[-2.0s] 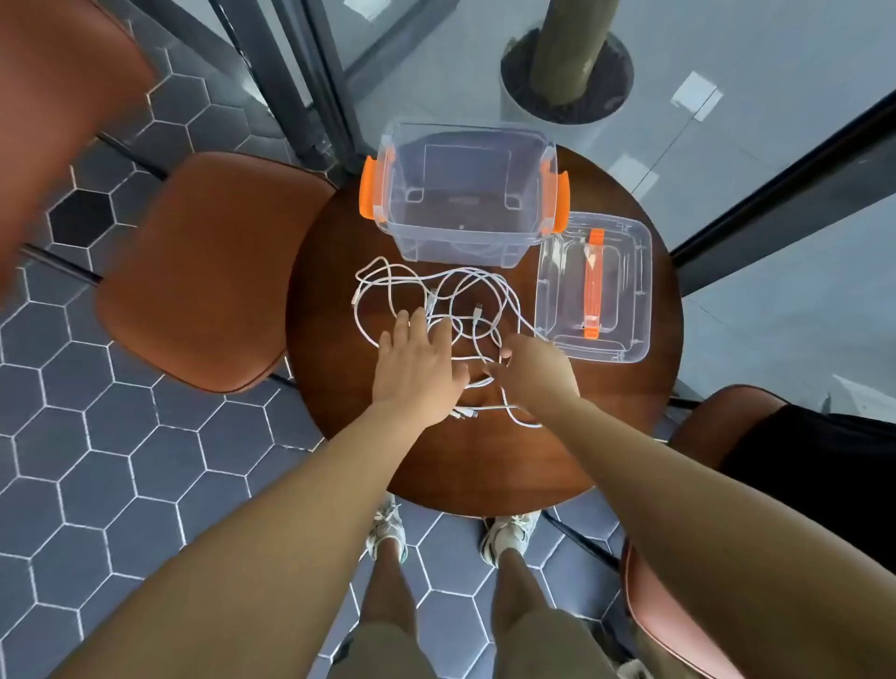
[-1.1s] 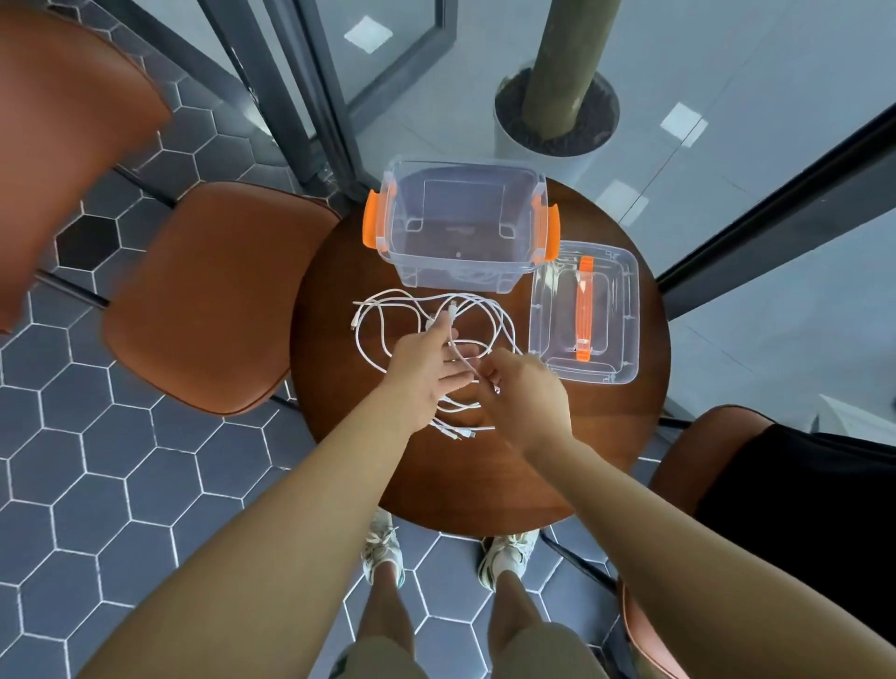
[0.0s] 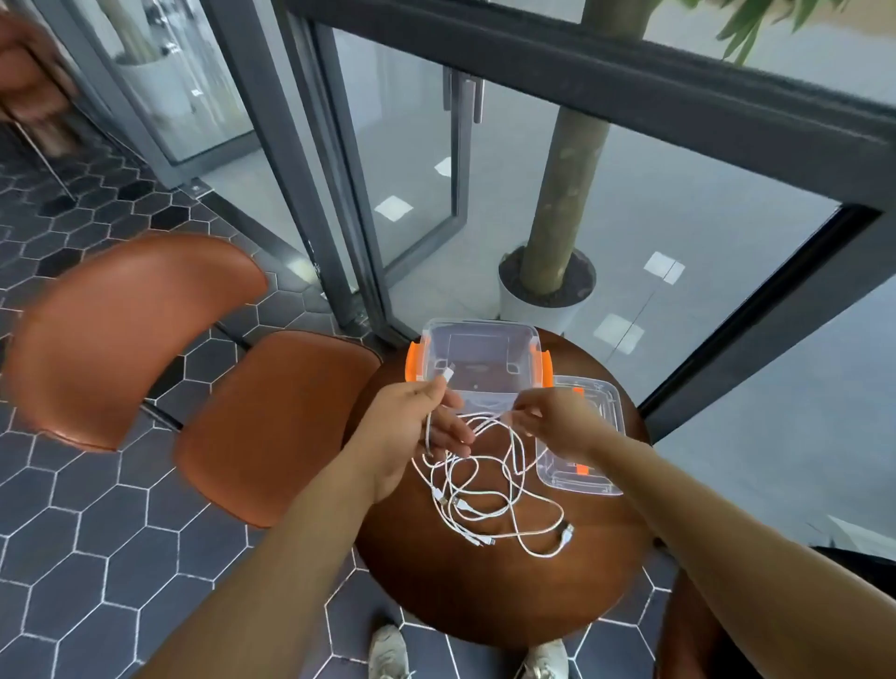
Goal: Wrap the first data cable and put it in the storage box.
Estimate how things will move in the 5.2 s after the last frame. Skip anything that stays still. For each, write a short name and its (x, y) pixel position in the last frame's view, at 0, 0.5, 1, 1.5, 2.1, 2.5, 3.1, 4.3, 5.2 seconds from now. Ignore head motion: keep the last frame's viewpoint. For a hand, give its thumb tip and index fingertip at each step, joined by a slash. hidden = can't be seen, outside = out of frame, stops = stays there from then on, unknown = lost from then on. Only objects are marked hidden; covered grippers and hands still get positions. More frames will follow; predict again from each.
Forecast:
white data cable: (469, 424) (443, 397) (422, 381) (420, 398) (429, 402) (398, 399) (388, 400) (402, 396) (417, 421)
left hand: (441, 376)/(459, 407) (431, 361)/(459, 372) (393, 334)/(418, 338) (396, 339)/(438, 345) (429, 382)/(452, 396) (395, 370)/(430, 373) (360, 349)/(384, 347) (387, 353)/(427, 353) (443, 379)/(465, 405)
right hand: (504, 412)/(513, 423) (460, 361)/(459, 386) (442, 393)/(428, 377) (480, 404)/(474, 413) (446, 353)/(440, 348) (429, 357)/(427, 363) (421, 439)/(417, 446) (415, 380)/(403, 365) (470, 357)/(471, 363)

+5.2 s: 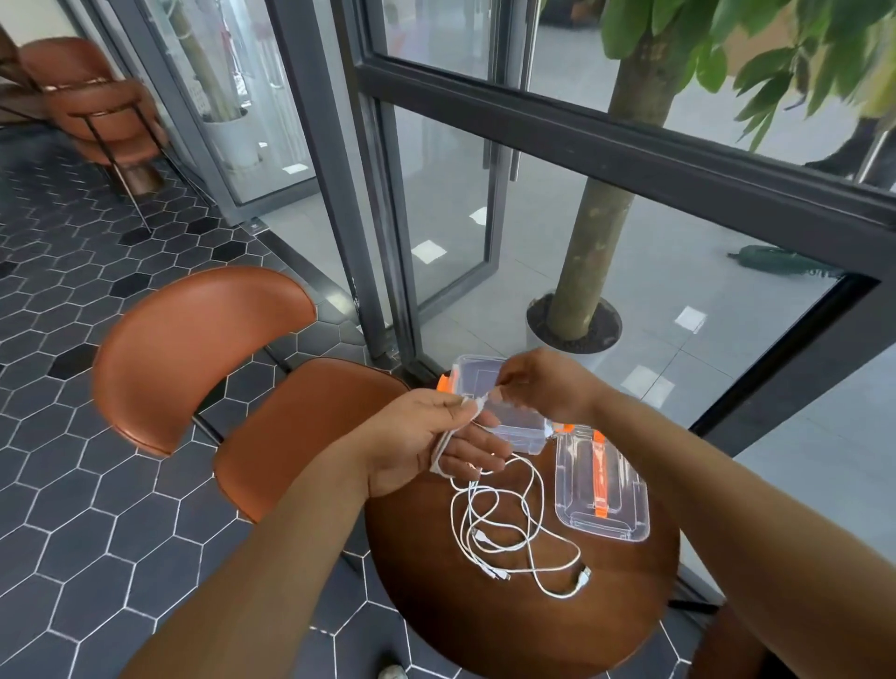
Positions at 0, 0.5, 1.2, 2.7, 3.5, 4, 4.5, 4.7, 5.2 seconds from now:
white data cable: (448, 440) (448, 421) (444, 405) (496, 395) (502, 413) (499, 411) (490, 407) (499, 399) (512, 414)
left hand: (474, 402)/(492, 427) (460, 390)/(477, 395) (426, 364)/(446, 365) (487, 400)/(496, 400) (484, 410)/(494, 410) (483, 407)/(489, 416) (472, 408)/(483, 419) (475, 405)/(485, 408) (490, 410)/(502, 415)
right hand: (498, 387)/(498, 392) (471, 391)/(468, 384) (477, 407)/(467, 425) (520, 399)/(516, 399) (529, 425)/(514, 404) (510, 402)/(514, 370) (516, 392)/(514, 377) (570, 382)/(581, 373) (541, 395)/(527, 401)

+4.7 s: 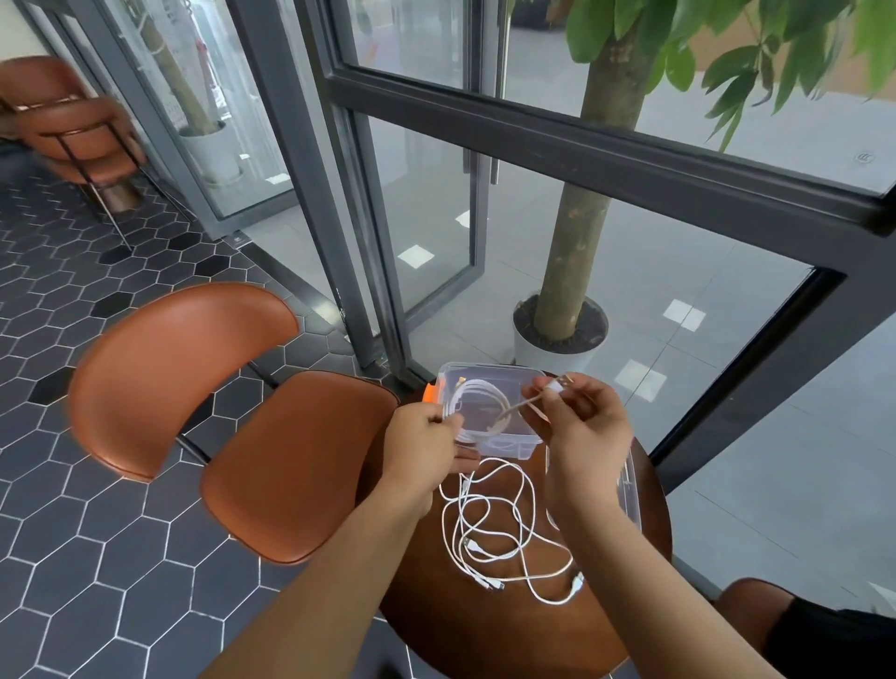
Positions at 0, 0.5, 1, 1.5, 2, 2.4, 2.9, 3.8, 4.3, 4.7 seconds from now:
white data cable: (479, 410) (493, 425) (493, 433) (499, 445) (489, 436) (492, 435) (513, 438) (484, 402) (480, 394) (479, 413)
left hand: (455, 418)/(466, 420) (470, 422)/(483, 426) (472, 433)/(482, 438) (481, 444)/(486, 451) (476, 436)/(483, 437) (476, 434)/(475, 414) (494, 438)/(490, 412) (466, 391)/(478, 389) (461, 386)/(467, 393) (459, 403)/(464, 401)
right hand: (548, 391)/(559, 381) (521, 404)/(508, 411) (500, 439)/(496, 416) (496, 440)/(502, 427) (503, 433)/(513, 411) (516, 436)/(514, 429) (536, 438)/(539, 432) (499, 401)/(503, 396) (493, 386)/(491, 383) (498, 404)/(490, 402)

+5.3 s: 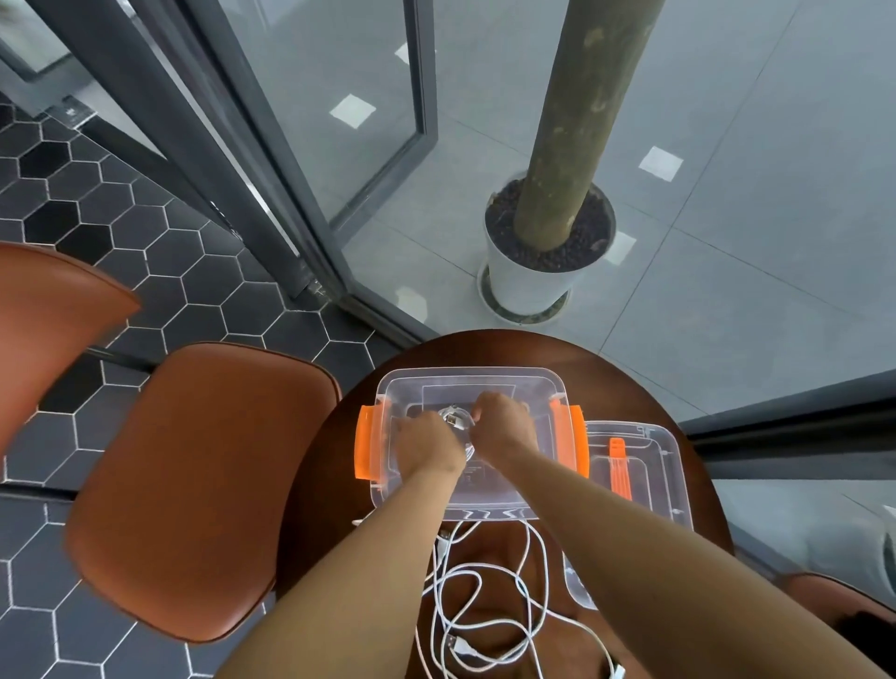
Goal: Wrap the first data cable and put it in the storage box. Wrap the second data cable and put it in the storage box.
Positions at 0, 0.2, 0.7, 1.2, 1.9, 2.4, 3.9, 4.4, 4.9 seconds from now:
white data cable: (487, 613) (487, 613) (487, 613) (487, 613) (487, 613) (465, 584) (413, 536) (364, 552) (395, 641)
left hand: (442, 427)/(424, 416) (444, 431)/(439, 429) (462, 443)/(453, 408) (461, 488)/(453, 439) (448, 666)/(440, 602) (428, 621)/(412, 602) (291, 643)/(321, 628) outside outside
right hand: (483, 428)/(472, 417) (472, 425)/(470, 413) (480, 434)/(471, 408) (491, 465)/(482, 436) (546, 634)/(534, 622) (529, 660)/(534, 645) (474, 633)/(464, 644) outside/(423, 570) outside

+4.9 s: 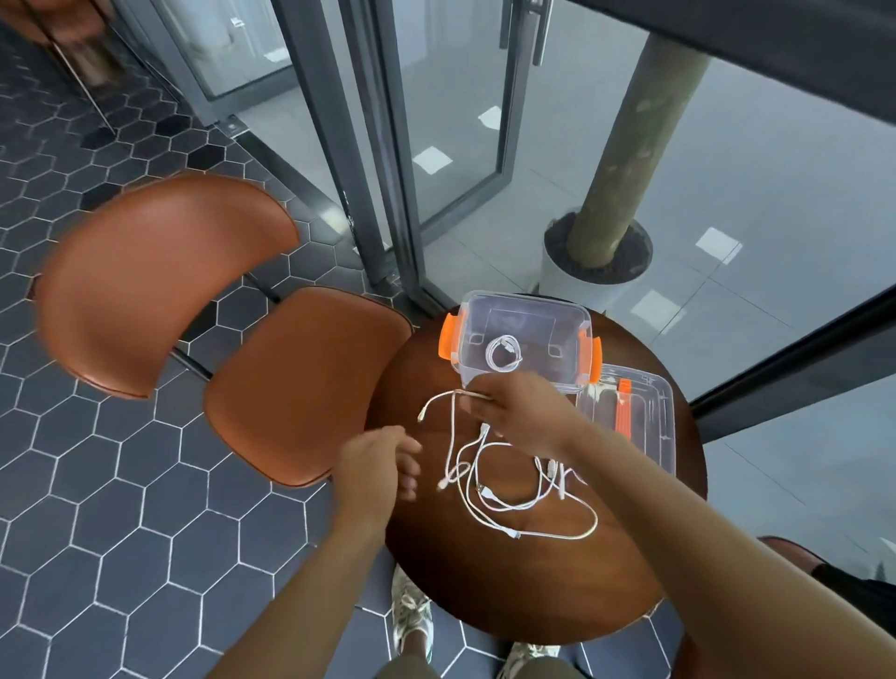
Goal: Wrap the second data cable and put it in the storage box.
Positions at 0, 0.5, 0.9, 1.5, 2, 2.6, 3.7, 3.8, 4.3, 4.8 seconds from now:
white data cable: (469, 399) (450, 416) (445, 412) (440, 414) (447, 425) (450, 384) (443, 404) (449, 397) (438, 390) (448, 384)
left hand: (402, 427)/(420, 445) (371, 374)/(384, 371) (388, 367)/(408, 359) (387, 344)/(413, 345) (409, 349)/(428, 363) (436, 365)/(465, 370) (422, 340)/(454, 331) (444, 356)/(480, 359) (442, 366)/(465, 383) (442, 343)/(469, 360)
right hand: (461, 396)/(485, 415) (518, 446)/(534, 471) (504, 432)/(483, 385) (455, 421)/(454, 430) (491, 423)/(501, 445) (462, 358)/(456, 364) (473, 420)/(473, 433) (473, 412)/(491, 422) (462, 342)/(454, 341) (460, 391)/(455, 385)

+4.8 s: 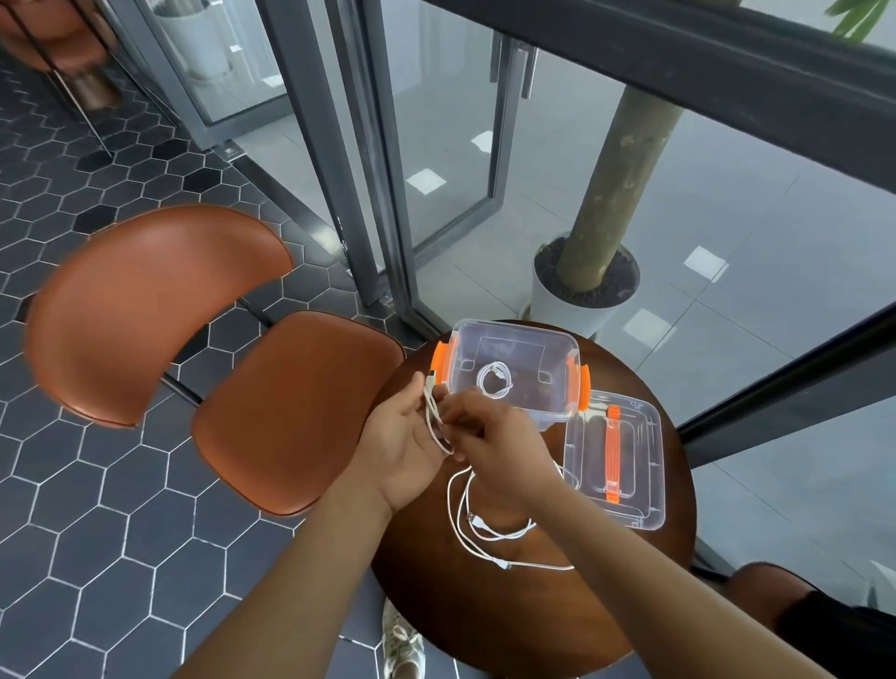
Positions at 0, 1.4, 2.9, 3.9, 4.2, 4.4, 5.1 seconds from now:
white data cable: (437, 420) (437, 435) (454, 436) (447, 424) (440, 400) (446, 403) (473, 428)
left hand: (431, 379)/(457, 396) (439, 394)/(475, 405) (466, 395)/(490, 414) (445, 383)/(477, 389) (421, 371)/(438, 375) (424, 371)/(436, 383) (466, 394)/(480, 410)
right hand: (449, 427)/(444, 420) (461, 373)/(467, 397) (503, 401)/(518, 416) (465, 437)/(433, 410) (476, 444)/(474, 440) (484, 451)/(476, 440) (492, 428)/(479, 414)

